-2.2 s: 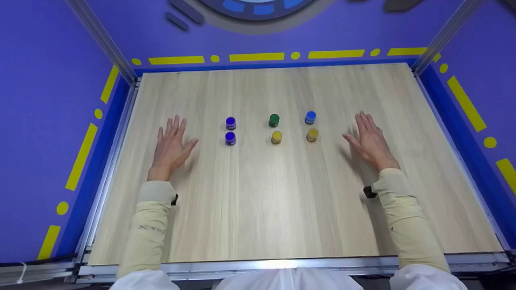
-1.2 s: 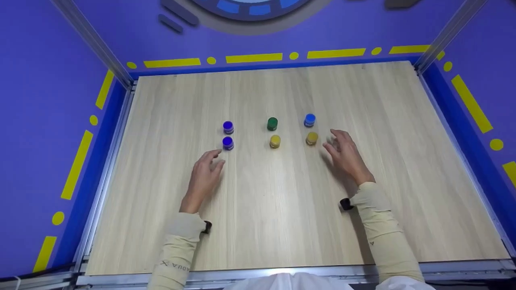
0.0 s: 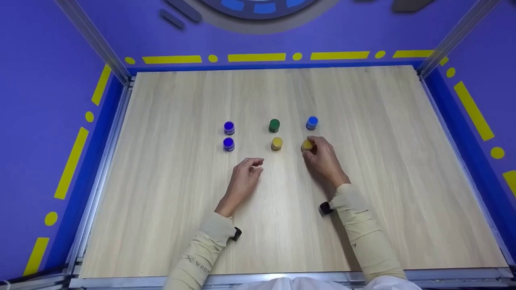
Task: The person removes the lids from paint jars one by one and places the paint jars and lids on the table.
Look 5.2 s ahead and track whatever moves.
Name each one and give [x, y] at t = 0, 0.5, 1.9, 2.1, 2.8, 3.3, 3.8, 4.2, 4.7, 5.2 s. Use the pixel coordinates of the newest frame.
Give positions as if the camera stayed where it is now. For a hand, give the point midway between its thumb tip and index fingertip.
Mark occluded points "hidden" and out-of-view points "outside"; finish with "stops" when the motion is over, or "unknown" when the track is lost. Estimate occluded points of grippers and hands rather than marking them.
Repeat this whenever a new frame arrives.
yellow paint jar: [307, 147] [296, 156] [265, 180] stops
yellow jar lid: [307, 144] [296, 153] [266, 178] stops
left hand: [266, 167] [268, 170] [268, 183] stops
right hand: [309, 148] [297, 157] [268, 182] [267, 183] [268, 182] [268, 180] [271, 178] [267, 182] stops

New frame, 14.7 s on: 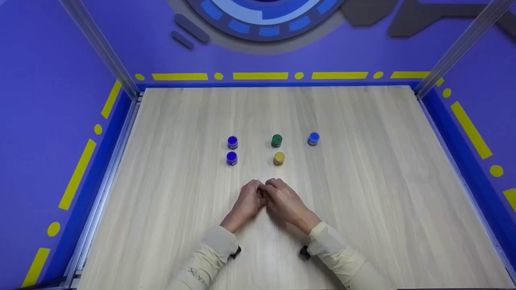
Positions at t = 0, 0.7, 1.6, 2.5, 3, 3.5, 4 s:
yellow paint jar: hidden hidden [268, 193] [268, 194] [274, 192] [290, 187] [306, 178]
yellow jar lid: hidden hidden [285, 181] [316, 182] [336, 188] [346, 188] [351, 181]
left hand: [267, 199] [270, 198] [272, 198] [272, 199] [277, 198] [294, 193] [308, 185]
right hand: [267, 193] [268, 193] [285, 185] [318, 185] [337, 194] [348, 192] [352, 183]

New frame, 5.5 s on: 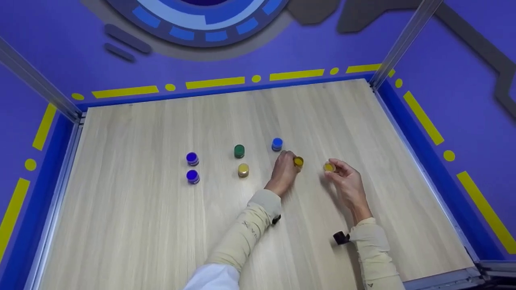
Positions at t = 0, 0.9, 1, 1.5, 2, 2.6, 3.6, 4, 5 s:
yellow paint jar: [298, 162] [308, 150] [310, 149] stops
yellow jar lid: [329, 168] [325, 163] [323, 162] [317, 160] stops
light blue paint jar: [277, 144] [277, 144] [277, 144] [277, 144] [277, 144] [277, 144] [277, 144] [278, 143] [280, 156]
left hand: [299, 168] [310, 156] [311, 154] [314, 151] [315, 150] [313, 149] [287, 139] [283, 142] [284, 159]
right hand: [329, 170] [325, 166] [323, 166] [318, 165] stops

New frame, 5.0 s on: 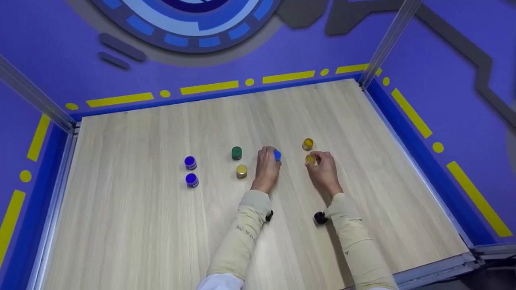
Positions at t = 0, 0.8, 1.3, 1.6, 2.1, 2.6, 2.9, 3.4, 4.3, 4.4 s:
light blue paint jar: [277, 155] [278, 182] [274, 195] [267, 196] [259, 204] [251, 206] stops
left hand: [281, 159] [282, 185] [277, 197] [272, 199] [265, 207] [258, 208] stops
right hand: [311, 163] [320, 159] [284, 184] [274, 193] [263, 207] [257, 208] [254, 210] stops

